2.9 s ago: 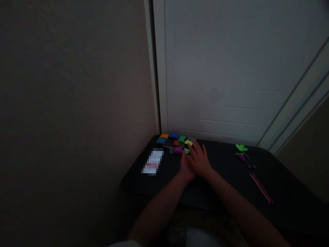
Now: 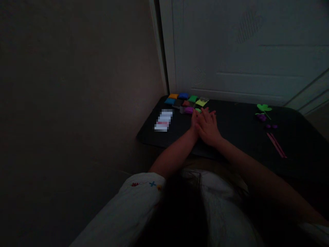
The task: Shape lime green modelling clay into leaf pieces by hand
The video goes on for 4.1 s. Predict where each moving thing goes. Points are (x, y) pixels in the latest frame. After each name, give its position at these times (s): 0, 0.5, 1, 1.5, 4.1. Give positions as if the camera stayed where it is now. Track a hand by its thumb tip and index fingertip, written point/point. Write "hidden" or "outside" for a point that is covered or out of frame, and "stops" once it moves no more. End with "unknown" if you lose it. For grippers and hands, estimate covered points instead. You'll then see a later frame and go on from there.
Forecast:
right hand: (197, 124)/(198, 111) (193, 126)/(194, 111) (195, 120)/(196, 108) (217, 105)/(217, 101) (214, 117)/(217, 100)

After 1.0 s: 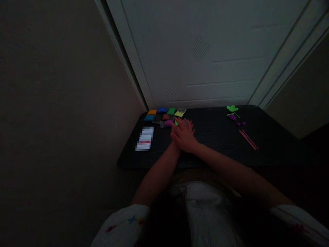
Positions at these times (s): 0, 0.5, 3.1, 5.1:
lime green clay piece: hidden (185, 135) hidden (199, 150)
left hand: (176, 125)/(185, 119) (180, 124)/(189, 124) unknown
right hand: (173, 134)/(172, 122) (190, 116)/(190, 112) (187, 131)/(186, 114) (200, 147)/(198, 121)

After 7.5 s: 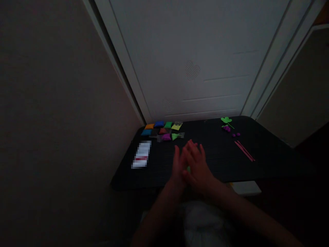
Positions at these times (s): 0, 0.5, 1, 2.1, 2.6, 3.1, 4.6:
lime green clay piece: (189, 169) hidden hidden (191, 171) hidden hidden (190, 144)
left hand: (182, 148)/(195, 141) (177, 148)/(191, 138) (188, 149)/(201, 144) (181, 146)/(193, 139) (181, 148)/(196, 140) (188, 152)/(199, 146) (190, 145)/(191, 141)
right hand: (180, 172)/(181, 149) (181, 177)/(180, 147) (187, 168)/(185, 144) (186, 177)/(183, 152) (183, 180)/(178, 154) (181, 167)/(180, 145) (192, 148)/(190, 141)

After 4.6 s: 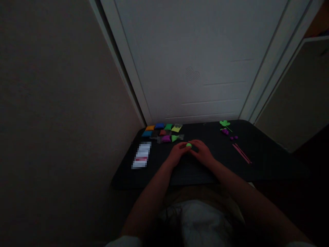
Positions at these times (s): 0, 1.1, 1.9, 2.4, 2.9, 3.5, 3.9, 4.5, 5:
left hand: (189, 147)/(190, 144) (189, 146)/(189, 144) (189, 147)/(191, 143) (188, 146)/(188, 141) (186, 145)/(187, 142) (184, 145)/(184, 140) (185, 146)/(185, 141) (185, 145)/(185, 142) (183, 145)/(183, 144)

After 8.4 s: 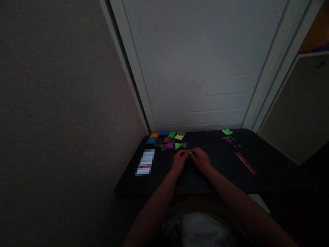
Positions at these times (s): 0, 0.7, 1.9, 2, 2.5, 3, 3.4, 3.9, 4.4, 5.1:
left hand: (189, 152)/(189, 151) (186, 153)/(186, 151) (188, 154)/(187, 151) (188, 154)/(188, 152) (188, 152)/(188, 153) (188, 154)/(188, 154) (188, 154)/(189, 152) (187, 154)/(188, 150) (188, 153)/(187, 150) (189, 154)/(187, 158)

